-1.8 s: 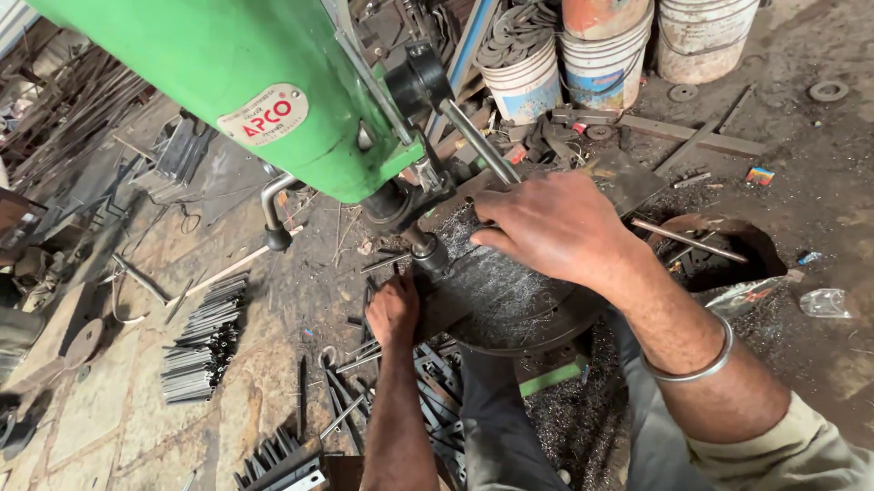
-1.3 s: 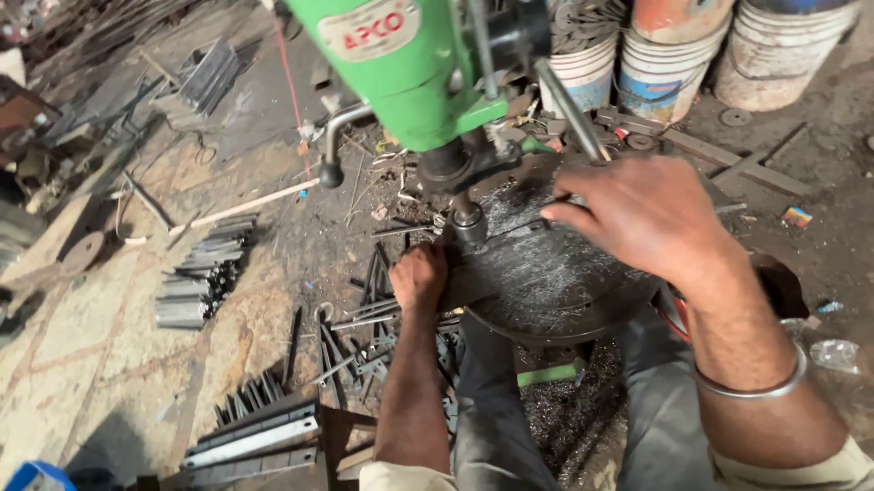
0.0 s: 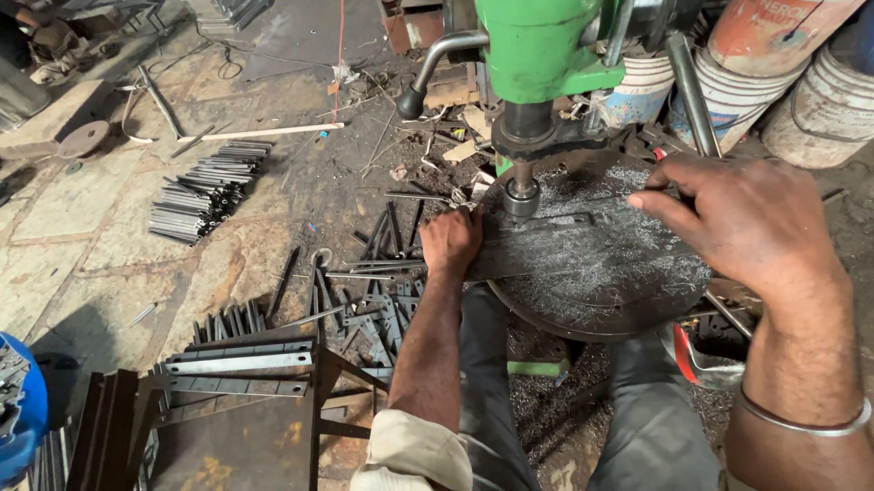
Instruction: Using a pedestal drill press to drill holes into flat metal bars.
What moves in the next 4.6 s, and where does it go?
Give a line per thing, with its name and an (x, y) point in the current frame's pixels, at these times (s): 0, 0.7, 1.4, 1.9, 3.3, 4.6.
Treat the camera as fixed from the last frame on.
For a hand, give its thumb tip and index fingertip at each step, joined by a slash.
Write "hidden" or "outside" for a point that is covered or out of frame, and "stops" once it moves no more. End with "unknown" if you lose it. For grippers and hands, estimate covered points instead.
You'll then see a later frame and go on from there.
drill press steel feed handle: (694, 98) (696, 104) (697, 107) (706, 119) (710, 125) (702, 126)

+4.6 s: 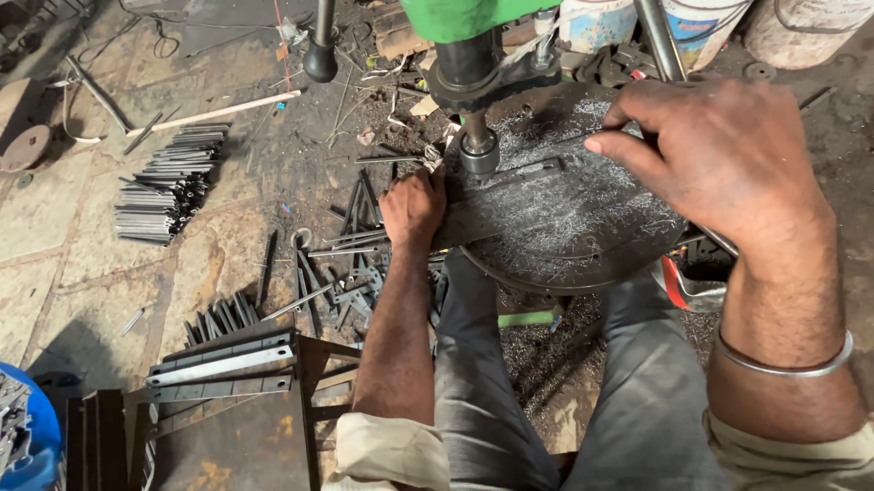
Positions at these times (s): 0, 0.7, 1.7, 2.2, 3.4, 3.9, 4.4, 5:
flat metal bar on steel backing plate: (505, 176) (504, 175) (504, 172) (506, 173) hidden hidden (482, 162) (483, 162)
drill press steel feed handle: (660, 38) (664, 42) (680, 61) (680, 65) hidden hidden hidden (616, 29)

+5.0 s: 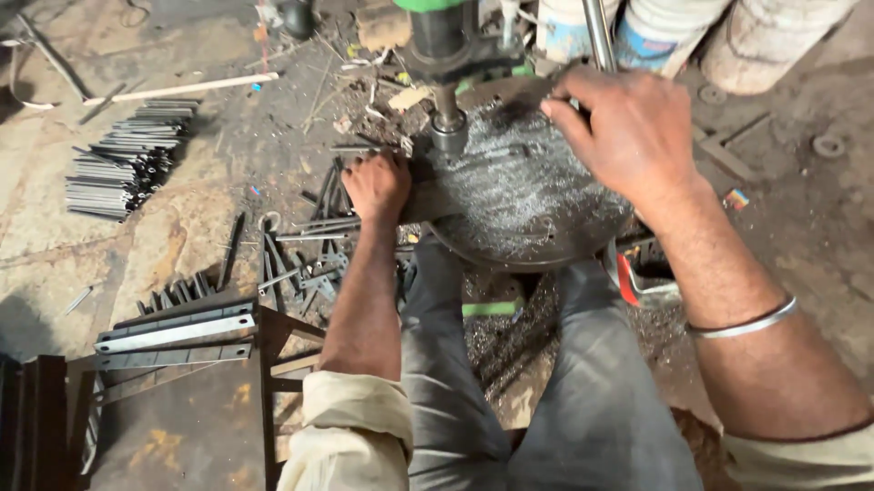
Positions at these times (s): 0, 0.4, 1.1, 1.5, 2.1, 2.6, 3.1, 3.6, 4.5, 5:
flat metal bar on steel backing plate: (470, 161) (471, 163) (470, 158) (476, 162) (479, 163) (478, 163) (477, 165) (491, 167) stops
drill press steel feed handle: (599, 33) (588, 9) (580, 6) (587, 17) (584, 11) outside outside outside outside outside
left hand: (397, 152)/(387, 162) (408, 153)/(394, 158) (415, 157)/(393, 158) (415, 160)/(396, 154) (420, 158)/(397, 158) (422, 159)/(400, 156) (420, 187)/(403, 168) (426, 190)/(409, 175) (428, 196)/(419, 178) (426, 191)/(410, 175)
right hand: (545, 108)/(570, 107) (539, 115)/(554, 82) (542, 123)/(565, 100) (546, 123)/(561, 105) (534, 123)/(554, 104) (575, 65)/(613, 26) (591, 76)/(627, 15) (590, 96)/(620, 38) (598, 108)/(637, 46) (590, 109)/(630, 51)

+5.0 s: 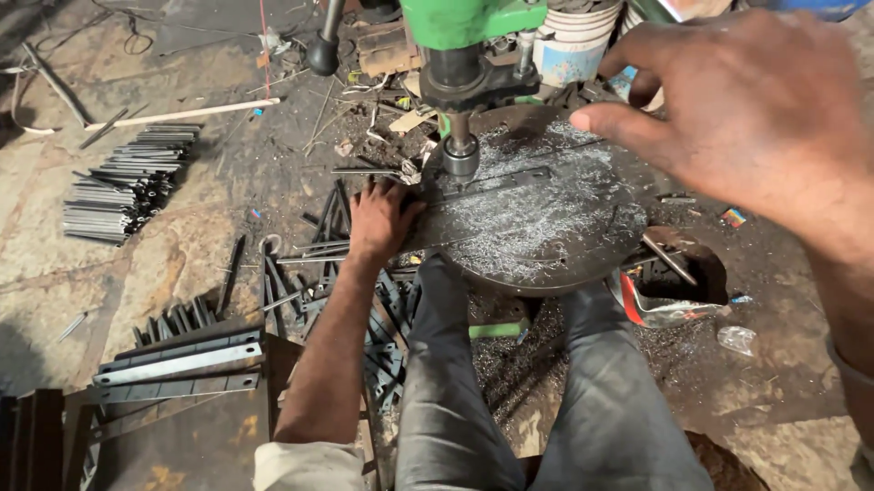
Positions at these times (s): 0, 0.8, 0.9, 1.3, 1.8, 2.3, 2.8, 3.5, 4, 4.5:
flat metal bar on steel backing plate: (488, 183) (492, 184) (490, 186) (490, 183) (497, 179) (489, 186) (487, 207) (495, 189) stops
drill press steel feed handle: (653, 11) (650, 16) (650, 22) (645, 24) (644, 20) (643, 16) (642, 13) (651, 10) (662, 31) (633, 25)
left hand: (422, 205)/(406, 189) (428, 205)/(412, 191) (426, 204)/(410, 192) (424, 204)/(411, 189) (428, 201)/(414, 188) (423, 205)/(411, 194) (419, 229)/(409, 215) (434, 212)/(412, 195) (436, 208)/(417, 195) (433, 230)/(422, 212)
right hand: (594, 127)/(630, 72) (592, 137)/(633, 79) (593, 137)/(634, 79) (587, 142)/(634, 90) (589, 131)/(617, 97) (592, 115)/(631, 84) (591, 127)/(639, 85) (597, 122)/(645, 84) (590, 132)/(638, 97) (588, 134)/(632, 87)

